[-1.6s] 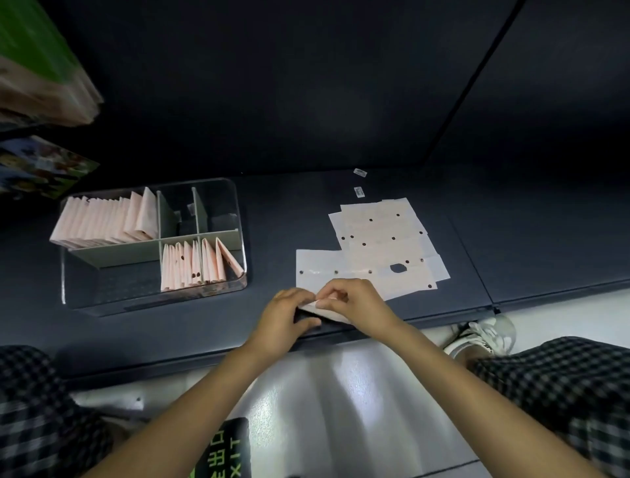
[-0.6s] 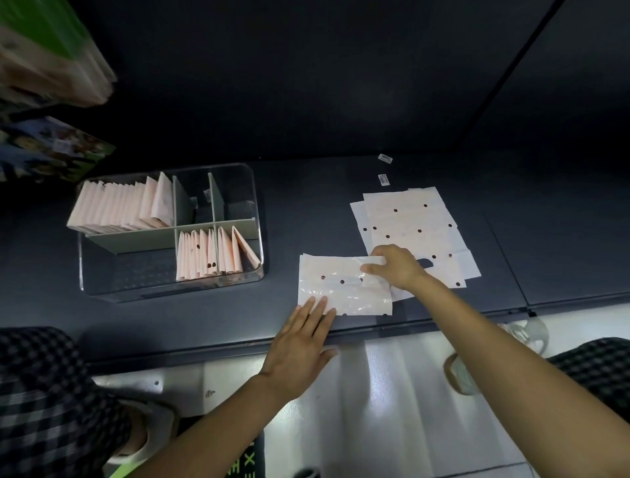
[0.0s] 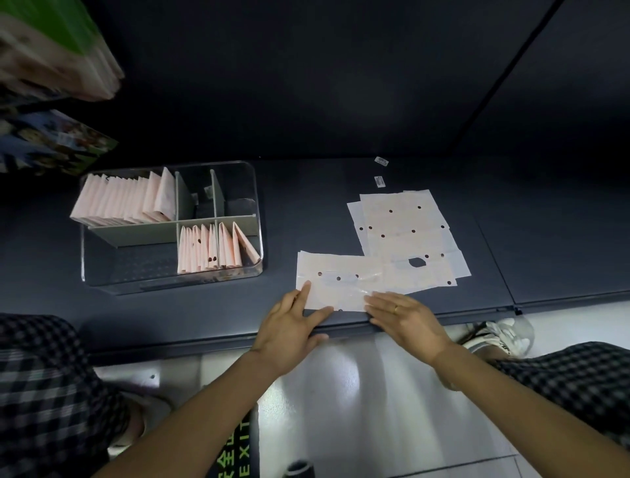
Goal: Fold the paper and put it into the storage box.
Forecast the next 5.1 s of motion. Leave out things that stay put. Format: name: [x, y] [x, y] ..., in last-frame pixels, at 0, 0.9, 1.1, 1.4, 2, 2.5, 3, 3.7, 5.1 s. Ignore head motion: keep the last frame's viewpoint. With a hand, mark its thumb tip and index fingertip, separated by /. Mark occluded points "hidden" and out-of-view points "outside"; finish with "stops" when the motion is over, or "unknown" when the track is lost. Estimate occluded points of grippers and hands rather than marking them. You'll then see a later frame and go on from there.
pale pink dotted bag: [340, 282] [339, 272] [340, 272] [340, 272] [340, 272] [332, 277] [335, 281] [333, 279] [284, 245]
left hand: [327, 332]/[331, 302] [302, 278]/[297, 259] [329, 296]/[330, 267] [340, 310]/[335, 270] [343, 311]/[342, 276] [326, 311]/[324, 302] [317, 290]/[317, 292] [347, 338]/[347, 292] [251, 248]/[252, 243]
right hand: [374, 322]/[369, 311] [381, 268]/[376, 269] [374, 258]/[372, 262] [379, 249]/[380, 247] [377, 286]/[375, 273] [332, 310]/[339, 309] [343, 283]/[348, 286] [339, 269]/[335, 262] [296, 251]/[298, 253]

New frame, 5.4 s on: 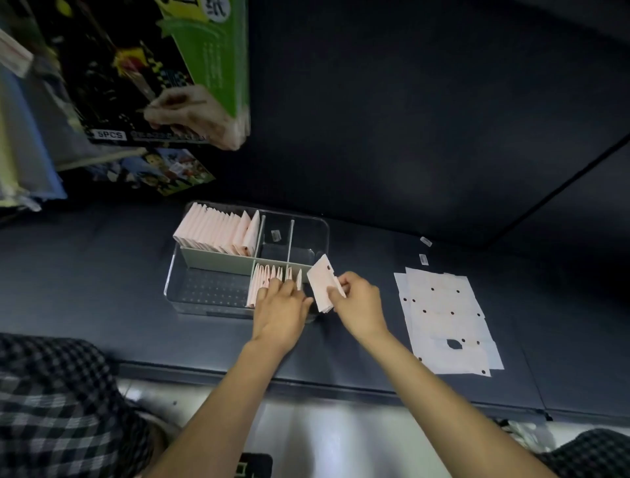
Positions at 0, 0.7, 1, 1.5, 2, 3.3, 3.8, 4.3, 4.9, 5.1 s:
pale pink dotted bag: [324, 283] [298, 286] hidden hidden hidden hidden hidden hidden hidden hidden
pale pink dotted bag: [445, 320] [445, 320] [445, 320] [444, 322] [449, 325] [376, 354] [371, 351] [373, 352] [370, 350] [373, 346]
left hand: [310, 294]/[303, 295] [295, 303]/[299, 286] [296, 303]/[301, 299] [350, 336]/[356, 329] [343, 377]/[352, 361] [343, 344]/[338, 318] [365, 412]/[370, 365] [360, 414]/[371, 370] [355, 384]/[352, 354] [349, 366]/[344, 339]
right hand: [333, 289]/[332, 291] [310, 294]/[298, 308] [338, 303]/[325, 296] [425, 365]/[433, 356] [445, 366]/[442, 361] [409, 352]/[414, 353] [405, 342]/[408, 347] [382, 406]/[376, 380] [413, 388]/[412, 385] [410, 370]/[411, 370]

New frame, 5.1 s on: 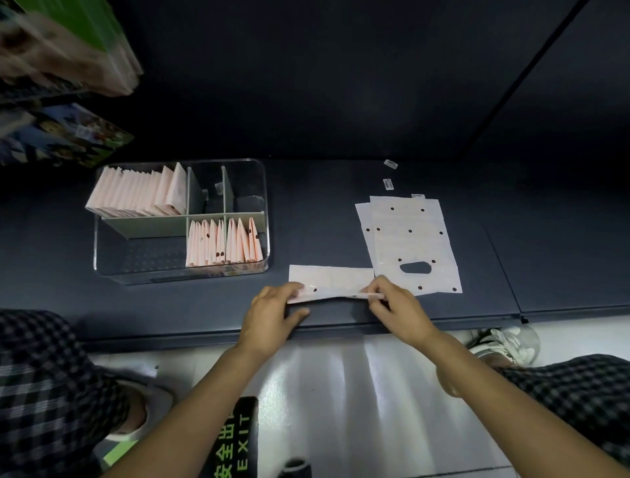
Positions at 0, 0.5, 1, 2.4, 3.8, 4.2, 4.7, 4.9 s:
pale pink dotted bag: [332, 283] [336, 281] [334, 281] [328, 279] [304, 266] [270, 232] [254, 230] [251, 230]
left hand: [306, 307]/[300, 282] [330, 321]/[324, 278] [330, 321]/[332, 284] [330, 326]/[327, 296] [282, 253]/[282, 234] [259, 244]/[241, 237] [239, 239]/[235, 242] [243, 240]/[239, 243]
right hand: [371, 299]/[370, 299] [365, 275]/[369, 267] [358, 309]/[351, 297] [336, 285]/[342, 274] [314, 270]/[314, 270] [282, 240]/[281, 241] [263, 237]/[265, 236] [252, 236]/[263, 243]

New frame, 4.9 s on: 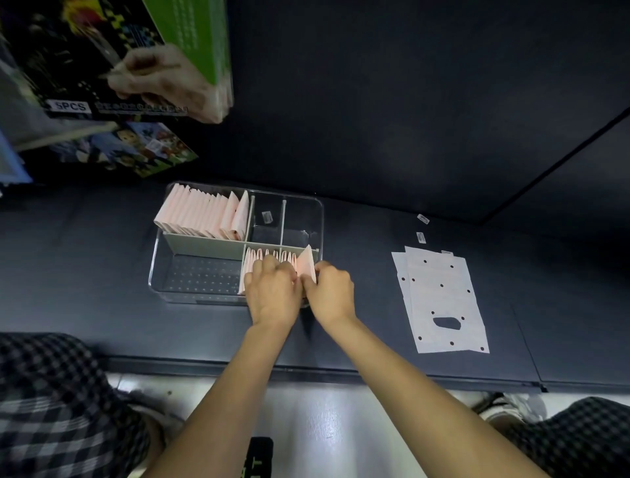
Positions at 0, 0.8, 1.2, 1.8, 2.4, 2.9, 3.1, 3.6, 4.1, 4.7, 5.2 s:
pale pink dotted bag: [444, 298] [444, 298] [444, 298] [444, 299] [398, 337] [371, 330] [371, 333] [370, 332] [369, 333] [370, 325] [376, 325]
left hand: [296, 274]/[289, 276] [299, 277]/[292, 280] [300, 288]/[302, 283] [351, 353]/[349, 340] [368, 362]/[365, 361] [336, 317]/[337, 320] [354, 336]/[352, 316] [359, 392]/[368, 351] [358, 392]/[367, 359] [340, 336]/[336, 328] [360, 357]/[362, 319]
right hand: [308, 272]/[315, 280] [313, 273]/[310, 288] [358, 292]/[351, 281] [430, 334]/[426, 333] [386, 349]/[382, 350] [408, 327]/[408, 330] [405, 331]/[403, 341] [417, 324]/[415, 327] [398, 378]/[395, 364] [412, 340]/[413, 344] [400, 316]/[402, 315]

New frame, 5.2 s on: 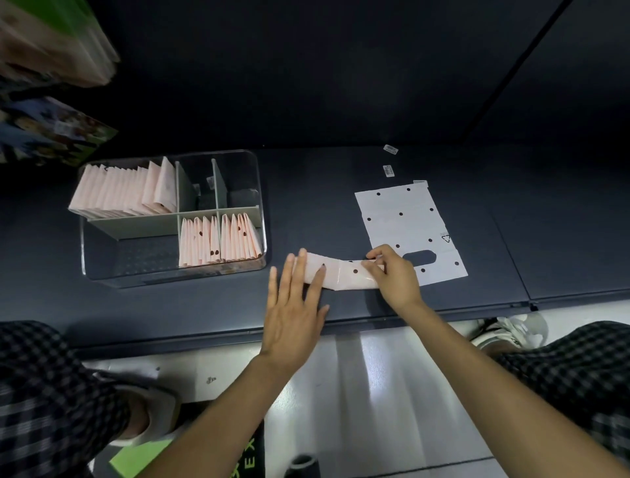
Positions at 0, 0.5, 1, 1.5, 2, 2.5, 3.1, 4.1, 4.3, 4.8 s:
pale pink dotted bag: [340, 273] [327, 273] [327, 274] [314, 281] [316, 284] [312, 281] [312, 284] [273, 236] [252, 225] [233, 222]
left hand: [322, 309]/[318, 271] [342, 309]/[332, 266] [340, 311]/[332, 269] [325, 310]/[327, 296] [314, 307]/[305, 278] [330, 334]/[314, 297] [332, 337]/[324, 297] [255, 239]/[245, 249] [252, 236]/[241, 242] [241, 236]/[234, 243]
right hand: [366, 260]/[369, 258] [352, 253]/[356, 253] [363, 292]/[363, 278] [336, 306]/[338, 310] [325, 281]/[333, 282] [318, 274]/[327, 279] [321, 272]/[316, 258] [290, 235]/[295, 237] [273, 225]/[277, 226] [260, 229]/[262, 223]

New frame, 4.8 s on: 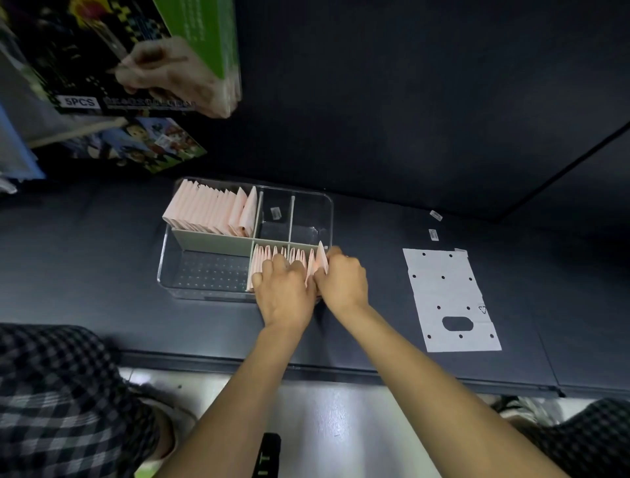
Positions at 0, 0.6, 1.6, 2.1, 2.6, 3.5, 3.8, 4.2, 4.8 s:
pale pink dotted bag: [450, 299] [450, 299] [438, 312] [403, 335] [387, 338] [385, 327] [380, 321] stops
left hand: [307, 272]/[297, 276] [308, 277]/[302, 277] [387, 357]/[389, 323] [375, 358]/[381, 366] [368, 327]/[361, 299] [376, 363]/[375, 323] [374, 378]/[371, 331] [375, 383]/[378, 338] [372, 372]/[369, 340]
right hand: [327, 269]/[329, 264] [312, 266]/[331, 280] [411, 340]/[412, 342] [397, 362]/[394, 355] [421, 318]/[423, 319] [398, 317]/[405, 325] [393, 300]/[396, 305] [392, 296]/[396, 301] [411, 371]/[411, 359]

